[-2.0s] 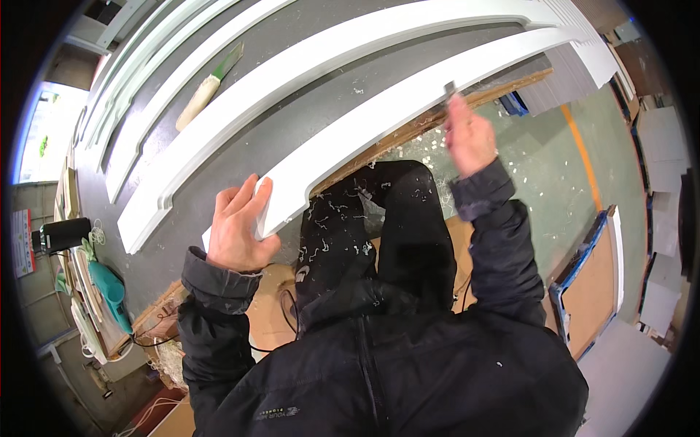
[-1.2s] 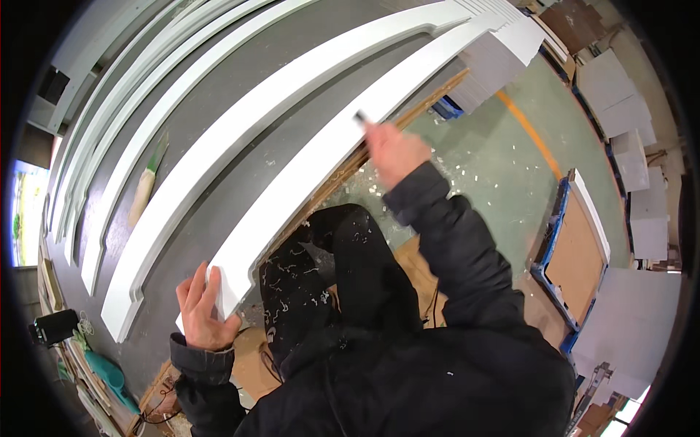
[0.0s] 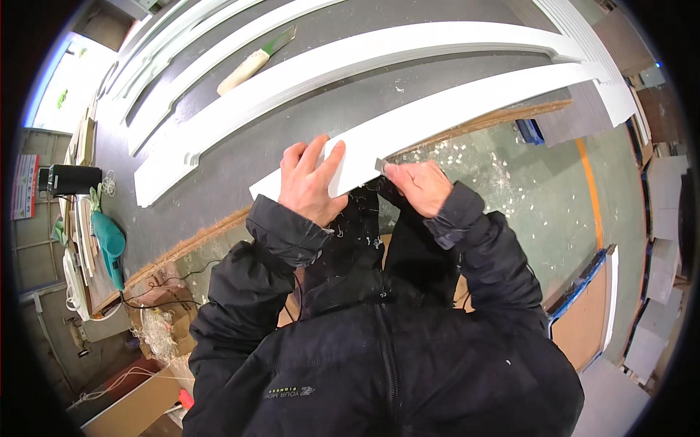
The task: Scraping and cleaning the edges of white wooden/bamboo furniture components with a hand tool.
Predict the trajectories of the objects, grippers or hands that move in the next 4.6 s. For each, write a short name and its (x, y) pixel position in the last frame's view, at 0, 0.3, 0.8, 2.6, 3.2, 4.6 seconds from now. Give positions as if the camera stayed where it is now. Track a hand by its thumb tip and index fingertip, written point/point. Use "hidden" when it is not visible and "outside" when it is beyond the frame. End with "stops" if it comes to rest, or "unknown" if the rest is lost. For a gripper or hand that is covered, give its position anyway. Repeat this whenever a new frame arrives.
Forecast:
small metal scraper blade: (382, 166) (386, 190) (412, 155) (312, 210) (429, 144) (420, 133)
long white notched board: (437, 114) (448, 108) (455, 106) (434, 110) (459, 102) (392, 134)
left hand: (334, 189)/(340, 142) (348, 181)/(354, 133) (321, 198)/(328, 152) (294, 202)/(299, 166) (311, 209)/(295, 166) (227, 256)/(228, 217)
right hand: (387, 167)/(397, 180) (393, 187)/(411, 194) (418, 162)/(417, 189) (313, 223)/(324, 223) (428, 153)/(433, 165) (430, 147)/(438, 156)

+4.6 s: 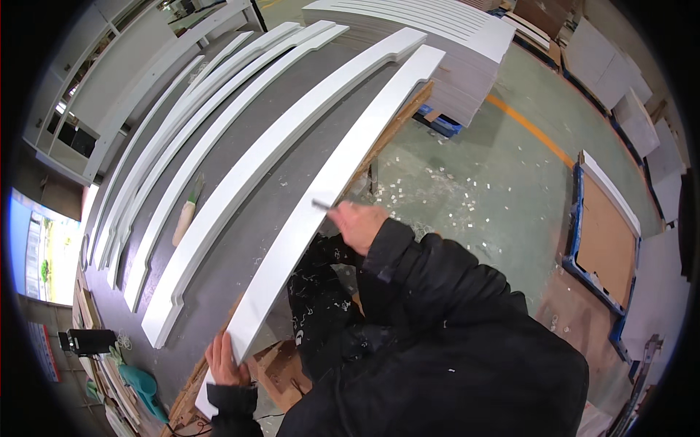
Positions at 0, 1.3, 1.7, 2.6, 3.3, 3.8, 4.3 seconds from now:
small metal scraper blade: (322, 205) (403, 115) (364, 74) (349, 133) (375, 134) (415, 182) (414, 104)
long white notched board: (306, 219) (316, 215) (255, 165) (287, 118) stops
long white notched board: (206, 144) (206, 144) (206, 144) (202, 144) (232, 150) (311, 188) (346, 148)
left hand: (237, 367)/(223, 336) (219, 407)/(200, 385) (185, 329)/(167, 307) (200, 180)/(186, 178) (179, 261)/(158, 236) (254, 290)/(238, 266) (279, 253)/(271, 228)
right hand: (334, 211)/(347, 213) (400, 116)/(399, 127) (341, 82)/(345, 97) (336, 139)/(349, 143) (353, 142)/(358, 150) (420, 190)/(415, 195) (419, 110)/(426, 121)

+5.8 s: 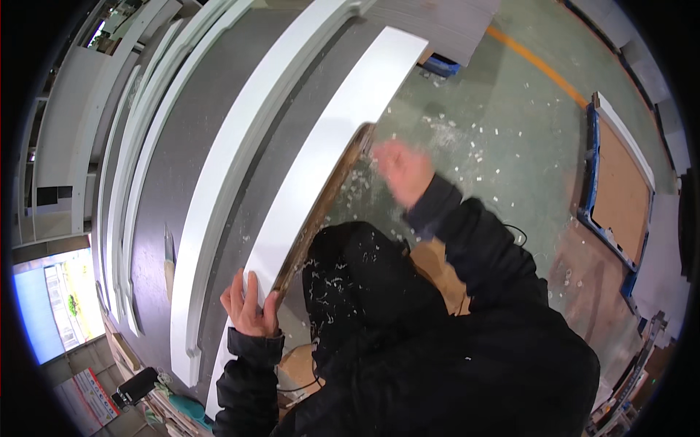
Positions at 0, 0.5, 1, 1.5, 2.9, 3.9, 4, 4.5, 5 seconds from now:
small metal scraper blade: hidden (359, 130) (387, 131) (365, 122) (285, 271) (276, 305) (293, 253) (284, 301) (293, 331)
long white notched board: (287, 210) (288, 211) (288, 211) (288, 217) (282, 240) (275, 259) stops
left hand: (270, 293)/(252, 272) (271, 293)/(252, 272) (271, 294)/(251, 273) (273, 292)/(252, 271) (283, 308)/(252, 283) (279, 318)/(253, 296) (279, 339)/(244, 313) (286, 340)/(243, 318) (281, 343)/(249, 323)
right hand: (369, 164)/(373, 168) (362, 155)/(367, 143) (373, 147)/(377, 131) (379, 146)/(375, 127) (299, 270)/(312, 268) (286, 301)/(297, 298) (299, 266)/(313, 269) (293, 300)/(305, 299) (290, 315)/(307, 311)

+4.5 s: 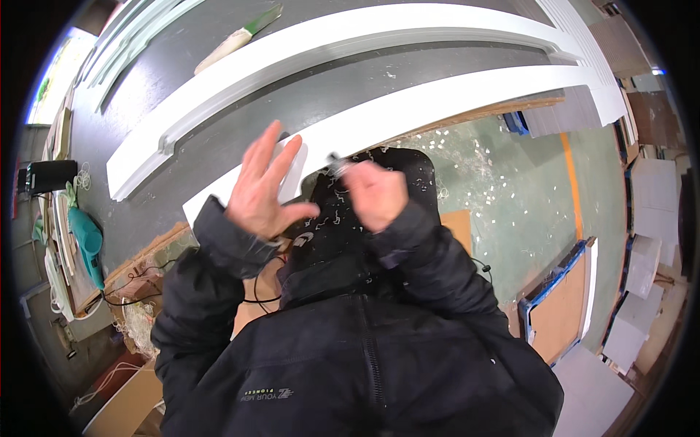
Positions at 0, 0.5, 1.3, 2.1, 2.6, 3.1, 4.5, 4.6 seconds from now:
small metal scraper blade: (336, 163) (318, 200) (348, 183) (385, 136) (405, 136) (399, 139) (424, 130) (402, 140)
long white notched board: (388, 114) (390, 112) (418, 98) (442, 89) (439, 90) (420, 95) stops
left hand: (297, 206)/(289, 141) (282, 207)/(283, 154) (305, 181)/(307, 129) (337, 164)/(338, 115) (275, 193)/(289, 150) (260, 192)/(282, 148) (259, 184)/(269, 144) (258, 184)/(268, 144)
right hand: (353, 167)/(357, 177) (341, 178)/(349, 189) (362, 168)/(374, 179) (388, 147)/(386, 167) (403, 147)/(393, 166) (381, 159)/(374, 176) (373, 168)/(379, 169) (380, 166)/(385, 167)

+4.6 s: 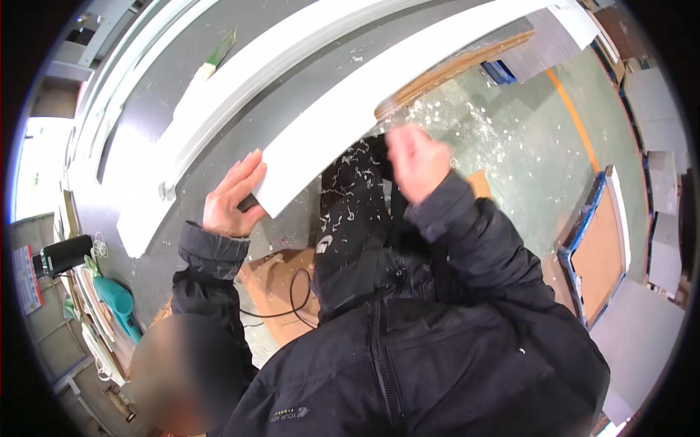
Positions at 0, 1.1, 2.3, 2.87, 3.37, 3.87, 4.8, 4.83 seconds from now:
small metal scraper blade: (387, 118) (472, 45) (476, 43) (530, 42) (525, 110) (479, 116) (513, 57) (513, 57)
long white notched board: (396, 68) (331, 100) (345, 97) (358, 85) hidden (152, 120) (371, 90) (373, 88)
left hand: (265, 203)/(262, 161) (185, 308)/(169, 287) (282, 194)/(263, 157) (275, 204)/(264, 164) (165, 178)/(160, 122) unknown
right hand: (375, 149)/(380, 149) (474, 54)/(474, 68) (481, 54)/(484, 71) (531, 44)/(527, 54) (520, 116)/(504, 126) (480, 130)/(492, 93) (515, 69)/(511, 69) (513, 68)/(510, 71)

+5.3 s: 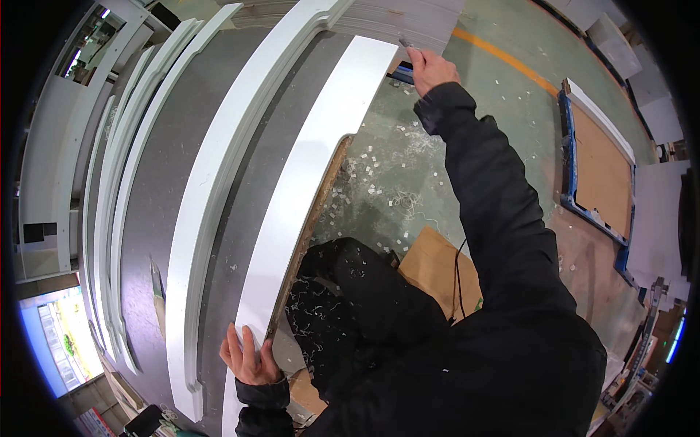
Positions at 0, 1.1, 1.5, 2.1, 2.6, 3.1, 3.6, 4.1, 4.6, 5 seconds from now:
small metal scraper blade: (406, 44) (341, 196) (347, 168) (357, 126) (358, 124) (316, 190) (280, 270) (330, 147) (351, 94) (277, 305)
long white notched board: (276, 235) (272, 243) (271, 252) (269, 251) (270, 253) (269, 263) stops
left hand: (261, 343)/(245, 328) (261, 347)/(243, 331) (263, 342)/(244, 327) (267, 343)/(244, 323) (266, 342)/(245, 323) (269, 341)/(245, 321) (271, 333)/(247, 315) (267, 349)/(240, 332) (269, 358)/(233, 342) (275, 340)/(243, 323)
right hand: (408, 54)/(416, 66) (359, 155)/(371, 162) (358, 167)/(360, 167) (355, 153)/(362, 150) (361, 150)/(361, 145) (345, 201)/(334, 189) (320, 266)/(306, 260) (336, 157)/(348, 171) (348, 108)/(365, 131) (288, 289)/(298, 286)

